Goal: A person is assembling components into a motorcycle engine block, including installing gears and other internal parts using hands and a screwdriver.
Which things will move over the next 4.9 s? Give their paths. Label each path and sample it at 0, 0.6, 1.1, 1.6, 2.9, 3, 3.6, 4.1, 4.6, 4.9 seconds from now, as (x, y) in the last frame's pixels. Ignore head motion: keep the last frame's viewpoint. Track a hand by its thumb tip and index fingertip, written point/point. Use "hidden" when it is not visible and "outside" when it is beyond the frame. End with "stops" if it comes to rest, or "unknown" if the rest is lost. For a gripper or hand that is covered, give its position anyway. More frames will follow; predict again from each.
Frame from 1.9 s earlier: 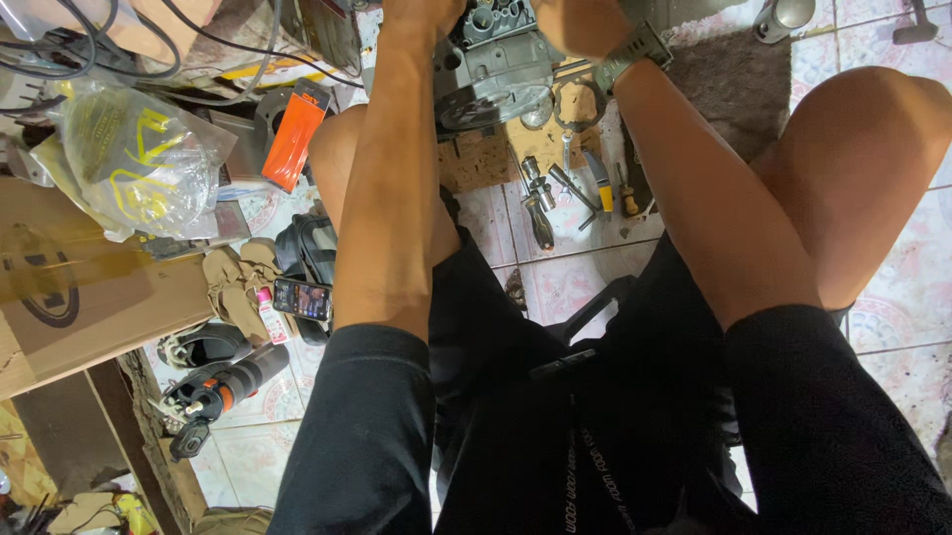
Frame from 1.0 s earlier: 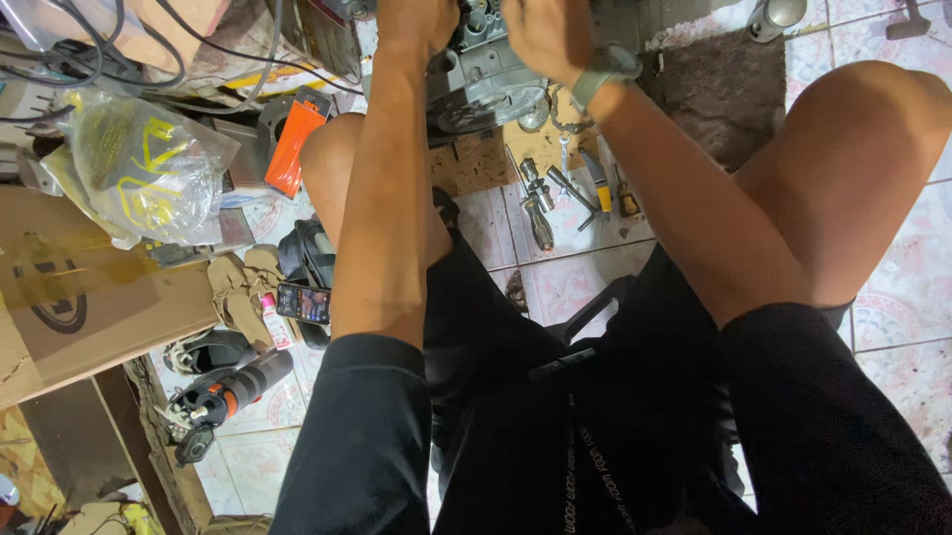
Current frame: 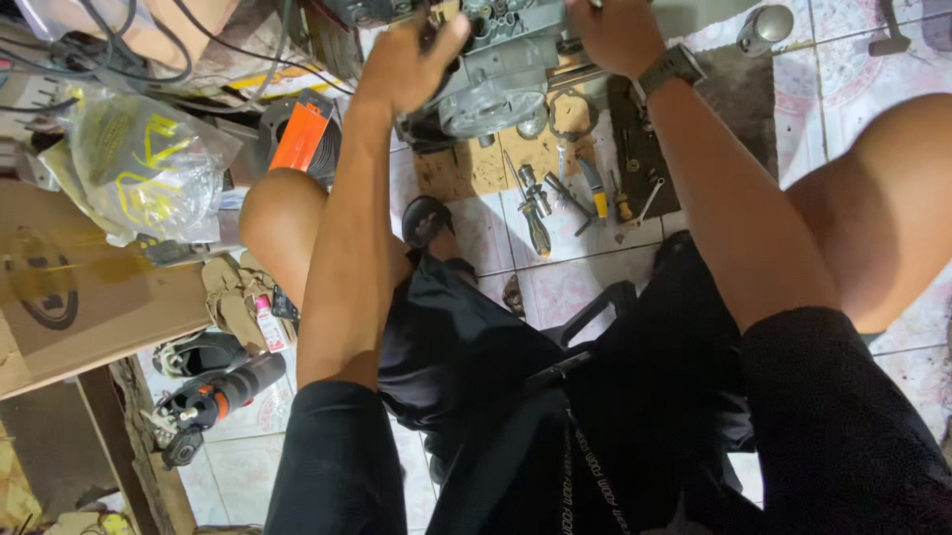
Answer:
grey metal engine block: (494, 74) (485, 58) (488, 26) (497, 7) (507, 20) (510, 19) (510, 24) (518, 2) (508, 9) outside
small metal washer: hidden hidden hidden hidden hidden hidden (695, 112) (657, 58) hidden hidden
left hand: (462, 25)/(446, 47) (477, 90)/(442, 56) (470, 97)/(447, 67) (468, 79)/(440, 72) (594, 48)/(591, 48) (593, 45)/(587, 49) (586, 52)/(596, 46) (593, 39)/(595, 39) (577, 49)/(595, 33) (580, 40)/(600, 29)
right hand: (574, 0)/outside (561, 23)/(569, 9) outside outside (693, 104)/(684, 114) (689, 102)/(681, 113) (684, 97)/(677, 102) (660, 61)/(661, 47) (642, 61)/(648, 51) (641, 65)/(647, 59)

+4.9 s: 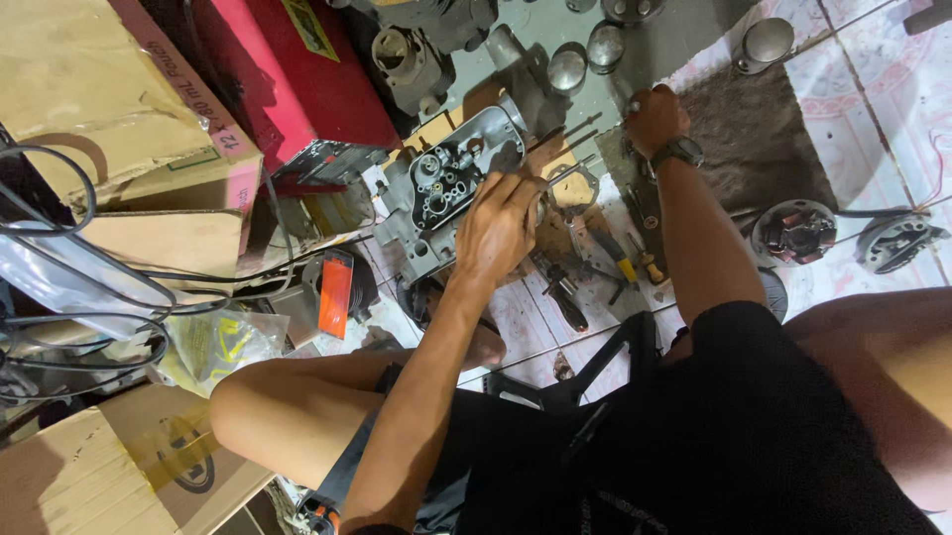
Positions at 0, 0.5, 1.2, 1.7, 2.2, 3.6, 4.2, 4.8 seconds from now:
grey metal engine block: (449, 198) (454, 198) (454, 192) (444, 207) (409, 271) stops
small metal washer: hidden hidden hidden hidden (435, 178) (373, 197) (390, 225) (349, 204)
left hand: (526, 200)/(542, 186) (531, 200)/(534, 201) (526, 201)/(536, 192) (521, 201)/(532, 191) (438, 207)/(424, 182) (368, 212)/(378, 195) (397, 222)/(417, 209) (348, 207)/(379, 206)
right hand: (631, 114)/(636, 105) (638, 120)/(633, 101) (622, 127)/(624, 115) (605, 66)/(607, 62) (436, 181)/(429, 177) (422, 201)/(394, 198) (382, 245)/(379, 233) (403, 204)/(399, 202)

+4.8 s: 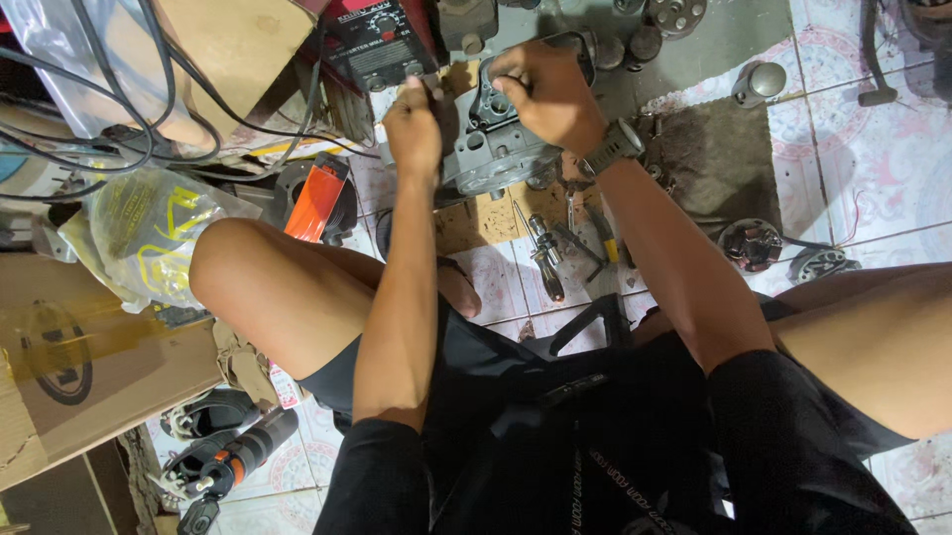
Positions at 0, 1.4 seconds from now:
left hand: (413, 79)/(443, 91) (481, 111)/(487, 76)
right hand: (497, 77)/(494, 72) (519, 41)/(519, 42)

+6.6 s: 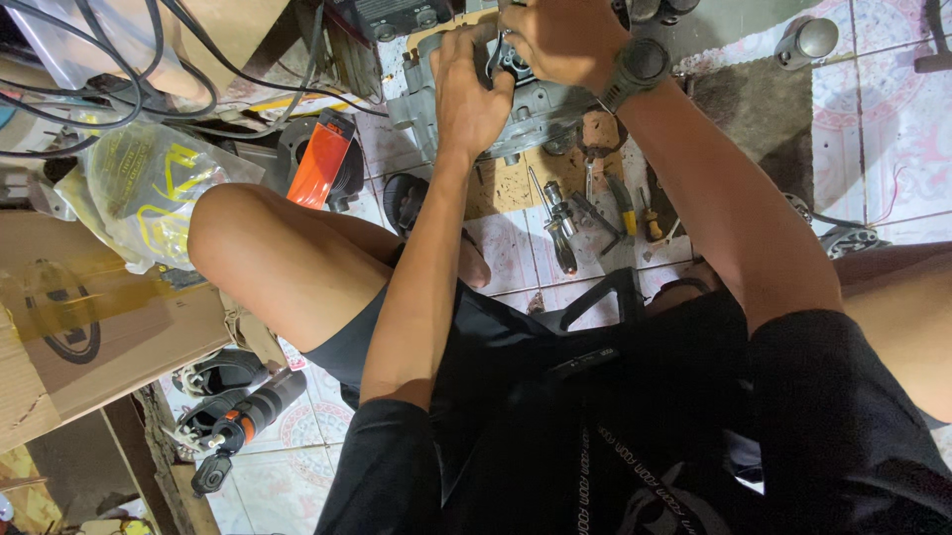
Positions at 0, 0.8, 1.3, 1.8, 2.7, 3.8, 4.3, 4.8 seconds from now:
left hand: (496, 75)/(495, 32) (495, 74)/(494, 36) (498, 70)/(487, 30) (601, 41)/(603, 21) (675, 49)/(678, 36) (500, 20)/outside (513, 42)/(504, 28) (509, 42)/(505, 31)

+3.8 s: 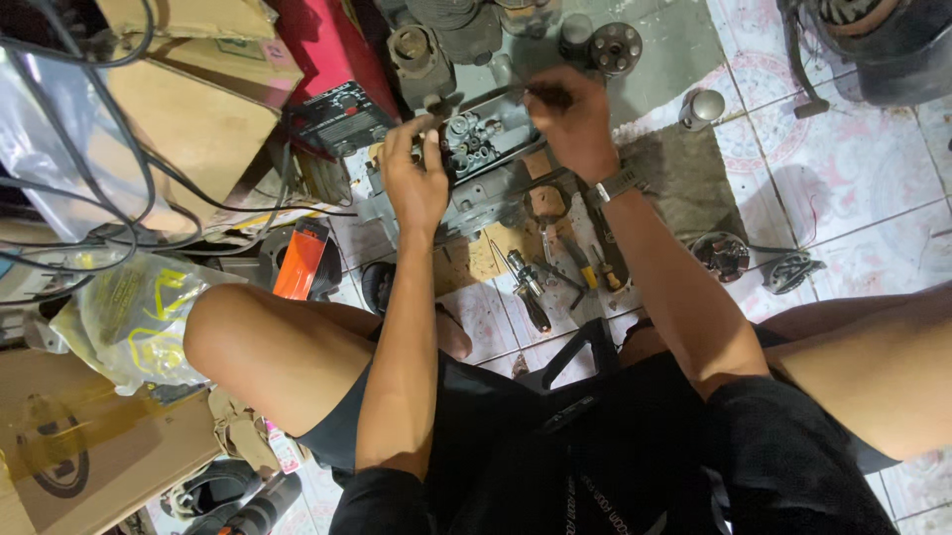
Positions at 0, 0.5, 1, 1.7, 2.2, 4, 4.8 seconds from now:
left hand: (431, 136)/(434, 121) (448, 148)/(439, 139) (446, 148)/(441, 140) (448, 151)/(442, 141) (446, 153)/(441, 140) (506, 162)/(507, 145) (663, 256)/(661, 247)
right hand: (526, 98)/(529, 87) (487, 113)/(490, 106) (475, 109)/(479, 102) (467, 110)/(468, 107) (471, 114)/(468, 115) unknown

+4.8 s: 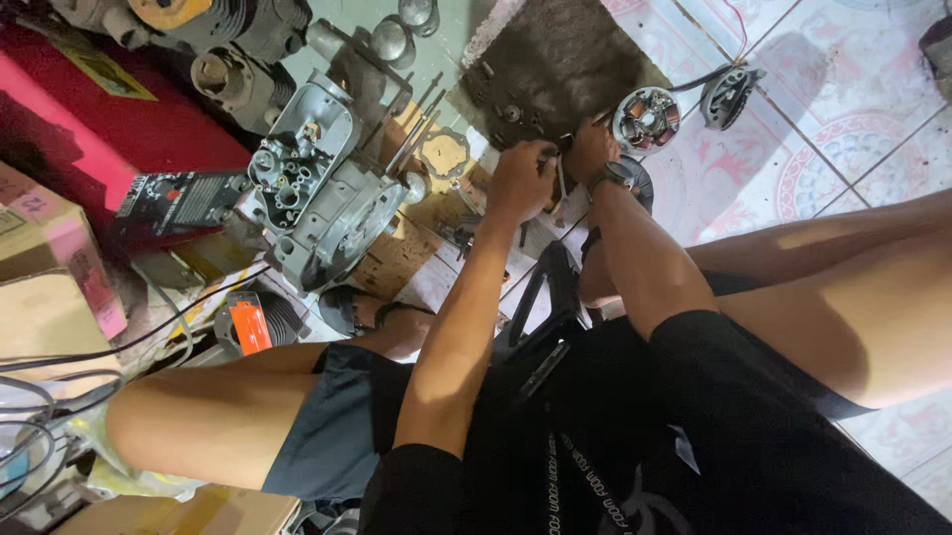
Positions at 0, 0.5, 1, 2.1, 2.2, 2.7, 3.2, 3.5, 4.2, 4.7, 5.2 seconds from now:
small metal pin: hidden (444, 59) (141, 130) (180, 192) (188, 187) (213, 183) (218, 185) (221, 183) (211, 196) (219, 191) (204, 182)
left hand: (553, 157)/(552, 146) (470, 130)/(449, 103) (183, 164)/(175, 170) (204, 192)/(200, 177) (213, 191)/(200, 172) (219, 192)/(230, 192) (221, 193)/(231, 192) (224, 191)/(228, 181) (215, 202)/(215, 182) (240, 194)/(227, 184) (245, 192)/(237, 188)
right hand: (576, 149)/(584, 134) (445, 64)/(453, 63) (143, 153)/(156, 144) (125, 198)/(145, 182) (151, 183)/(158, 176) (199, 167)/(200, 171) (203, 167)/(207, 173) (210, 165)/(210, 173) (214, 184)/(220, 184) (213, 204)/(218, 184) (213, 185)/(181, 186)

